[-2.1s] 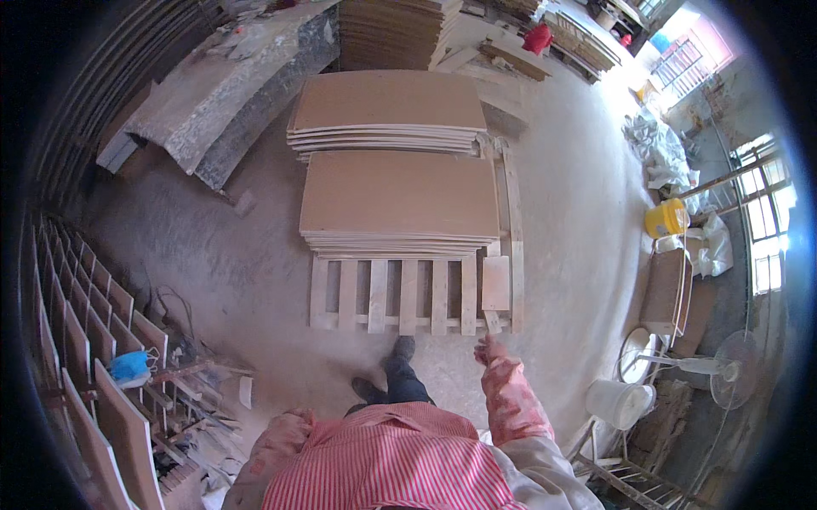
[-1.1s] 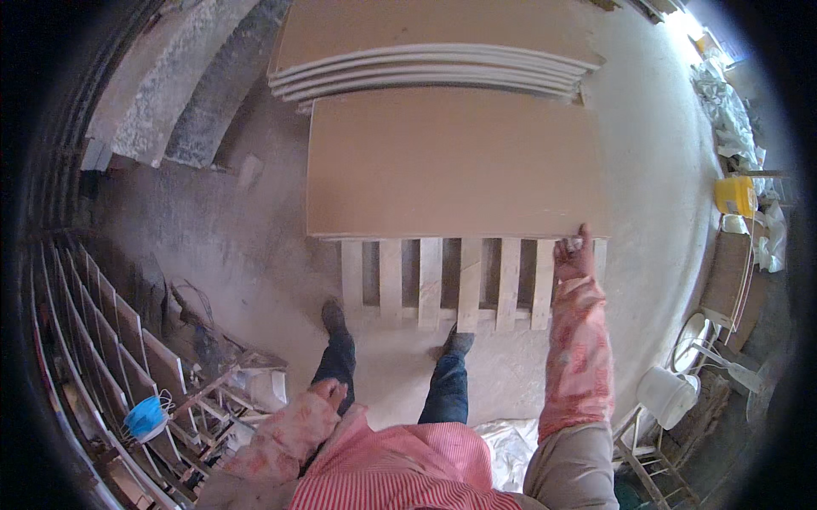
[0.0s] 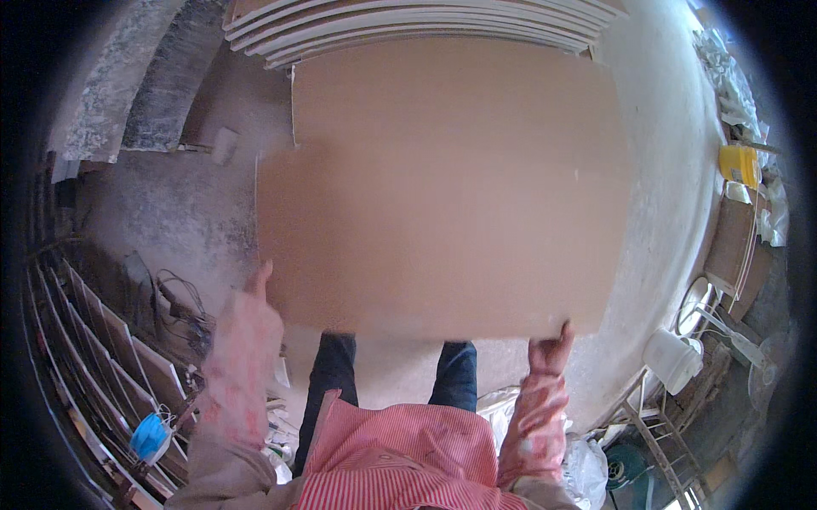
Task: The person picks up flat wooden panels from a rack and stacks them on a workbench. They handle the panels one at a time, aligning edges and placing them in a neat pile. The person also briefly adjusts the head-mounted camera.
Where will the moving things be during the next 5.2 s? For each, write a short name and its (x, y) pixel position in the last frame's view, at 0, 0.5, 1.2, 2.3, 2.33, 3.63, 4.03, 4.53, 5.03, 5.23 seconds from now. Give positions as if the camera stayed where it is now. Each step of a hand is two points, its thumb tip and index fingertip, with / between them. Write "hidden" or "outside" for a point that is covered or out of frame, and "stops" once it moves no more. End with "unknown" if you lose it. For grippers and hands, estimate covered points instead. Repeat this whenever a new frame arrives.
brown wooden panel: (440, 236) (429, 319) (440, 261) (444, 258) (444, 258) (444, 258) (444, 258) (444, 258) hidden hidden
bunch of brown wooden panels: (449, 87) (449, 87) (449, 87) (449, 87) (462, 126) (446, 191) (447, 217) (435, 319) (443, 269) (441, 268)
left hand: (273, 294)/(266, 267) (307, 344)/(314, 346) (343, 283)/(336, 288) (279, 220)/(289, 223) (279, 219)/(289, 221) (286, 238)/(283, 230) (282, 220)/(274, 233) (306, 335)/(303, 339) (326, 284)/(325, 287) (309, 288)/(311, 296)
right hand: (571, 326)/(560, 309) (536, 355)/(527, 343) (532, 298)/(524, 297) (630, 185)/(621, 191) (631, 186)/(622, 191) (604, 257)/(589, 245) (597, 285)/(583, 270) (553, 365)/(544, 349) (551, 309)/(541, 308) (550, 330)/(546, 336)

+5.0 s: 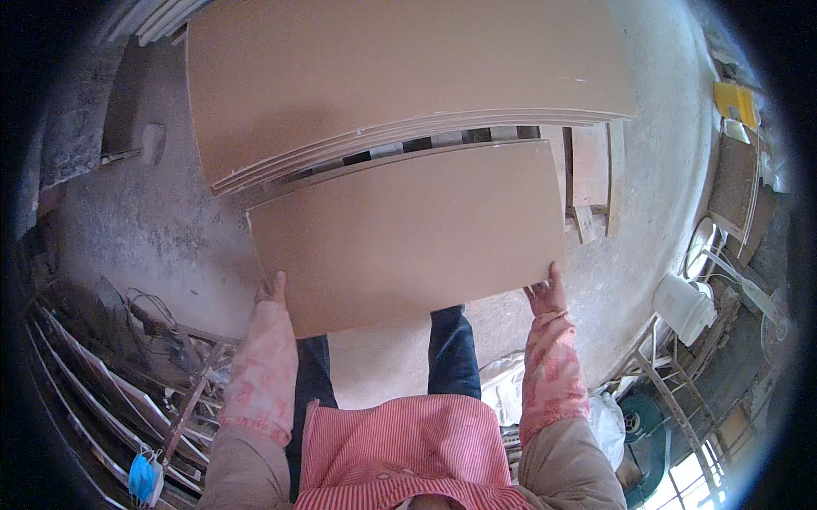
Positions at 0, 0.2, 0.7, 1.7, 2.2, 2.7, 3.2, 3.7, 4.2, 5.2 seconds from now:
bunch of brown wooden panels: (408, 66) (408, 66) (408, 66) (389, 67) (393, 187) (417, 285) (413, 241) stops
bunch of brown wooden panels: hidden hidden hidden hidden (407, 62) (407, 62) (407, 62) (407, 62) (392, 60) (392, 149)
left hand: (271, 277)/(274, 279) (255, 284)/(262, 291) (215, 226)/(226, 238) (195, 167)/(203, 173) (214, 270)/(228, 260) (256, 346)/(252, 342) (262, 303)/(255, 301) (239, 263)/(235, 254) (212, 204)/(215, 206) (217, 235)/(220, 235)
right hand: (555, 267)/(542, 265) (557, 292)/(551, 298) (630, 137)/(614, 143) (603, 172)/(591, 167) (575, 275)/(564, 260) (545, 323)/(539, 308) (565, 275)/(559, 278) (601, 109)/(583, 136) (601, 107)/(591, 111) (594, 202)/(573, 198)

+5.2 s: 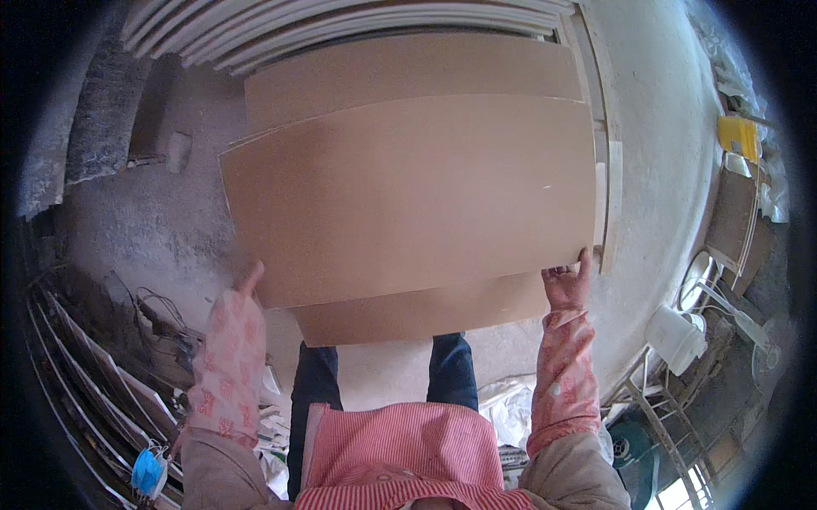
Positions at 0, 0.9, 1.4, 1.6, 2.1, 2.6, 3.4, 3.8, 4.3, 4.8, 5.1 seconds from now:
bunch of brown wooden panels: (415, 198) (438, 309) (412, 298) (412, 298) (412, 298) (412, 298) (412, 298) (412, 298) (412, 298) hidden hidden
bunch of brown wooden panels: hidden hidden hidden outside outside outside outside (384, 111) (433, 316) (439, 310) (439, 310)
left hand: (247, 256)/(246, 254) (276, 319)/(275, 320) (286, 309)/(280, 304) (277, 279)/(277, 274) (194, 166)/(198, 172) (139, 18)/(150, 30) (232, 218)/(230, 213) (190, 263)/(228, 252) (276, 346)/(285, 351) (301, 339)/(288, 330) (343, 411)/(332, 395)
right hand: (587, 249)/(568, 243) (564, 337)/(550, 324) (539, 332)/(546, 327) (504, 313)/(511, 305) (436, 303)/(485, 276) (430, 308)/(485, 278) (602, 19)/(545, 17) (526, 172)/(527, 169) (484, 371)/(478, 363) (496, 357)/(492, 355) (441, 385)/(435, 376)

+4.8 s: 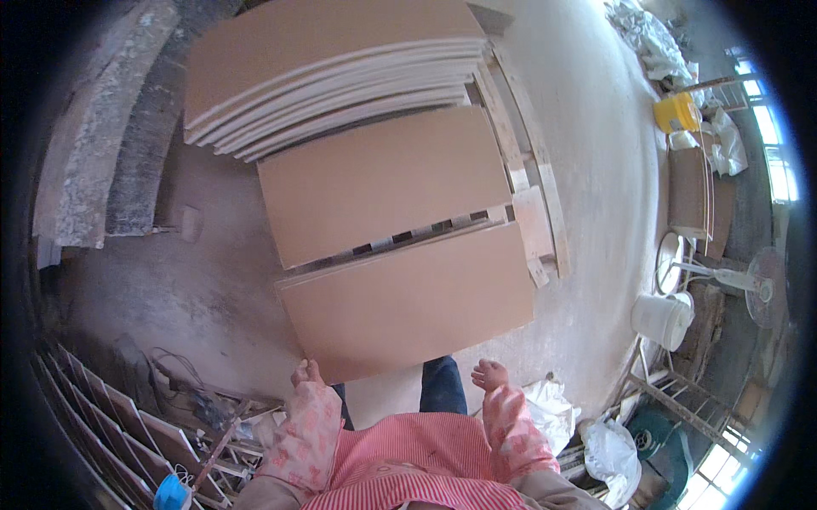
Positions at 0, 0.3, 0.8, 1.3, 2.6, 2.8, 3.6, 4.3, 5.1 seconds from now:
left hand: (314, 361)/(302, 357) (352, 391)/(342, 378) (359, 476)/(300, 439) outside/(216, 483) unknown
right hand: (476, 357)/(473, 359) (427, 374)/(422, 370) (325, 448)/(289, 395) (176, 428)/(183, 418) (32, 332)/(31, 326) unknown

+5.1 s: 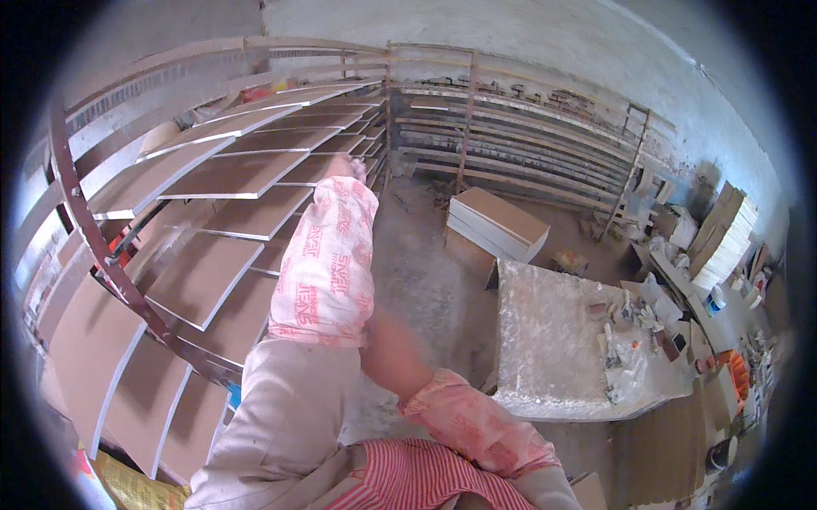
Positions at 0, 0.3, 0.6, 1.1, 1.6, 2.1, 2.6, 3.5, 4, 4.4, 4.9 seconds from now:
left hand: (352, 152)/(349, 159) (336, 175)/(333, 178) (402, 250)/(398, 246) (357, 215)/(349, 213) (340, 206)/(341, 211) (402, 221)/(403, 225) (445, 267)/(458, 278) (296, 218)/(276, 218) (263, 214)/(242, 206) (256, 218)/(239, 217) (224, 210)/(222, 209)
right hand: (356, 340)/(360, 321) (342, 404)/(343, 386) (309, 334)/(312, 323) (387, 387)/(385, 363) (368, 377)/(367, 361) (337, 284)/(333, 282) (446, 287)/(449, 273) (482, 267)/(486, 259) (437, 258)/(438, 250) (442, 259)/(443, 252) (484, 276)/(488, 271)

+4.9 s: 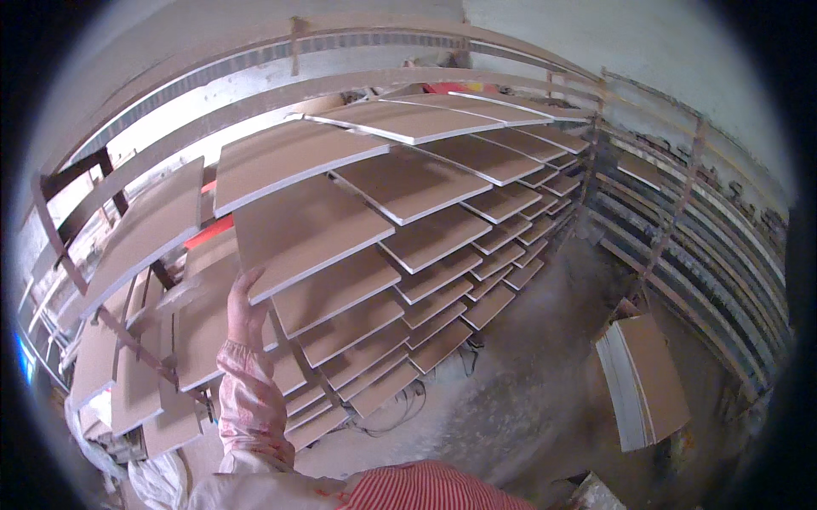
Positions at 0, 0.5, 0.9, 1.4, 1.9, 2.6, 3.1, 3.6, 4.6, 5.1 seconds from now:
bunch of white-edged brown panels: (306, 233) (361, 212) (409, 186) (409, 196) (446, 195) (485, 185) (499, 171) (518, 200) (560, 502) outside
left hand: (248, 274)/(253, 267) (321, 261)/(314, 240) (378, 205)/(381, 203) (366, 206)/(372, 203) (400, 213)/(405, 210) (455, 196)/(455, 194) (489, 170)/(486, 172) (456, 167)/(469, 169) (568, 425)/(572, 422) outside
right hand: (562, 474)/(573, 468) (569, 494)/(579, 492) (572, 441)/(582, 434) (458, 220)/(448, 222) (473, 200)/(471, 200) (514, 187)/(509, 192) (525, 166)/(521, 166) (571, 209)/(564, 205) outside outside

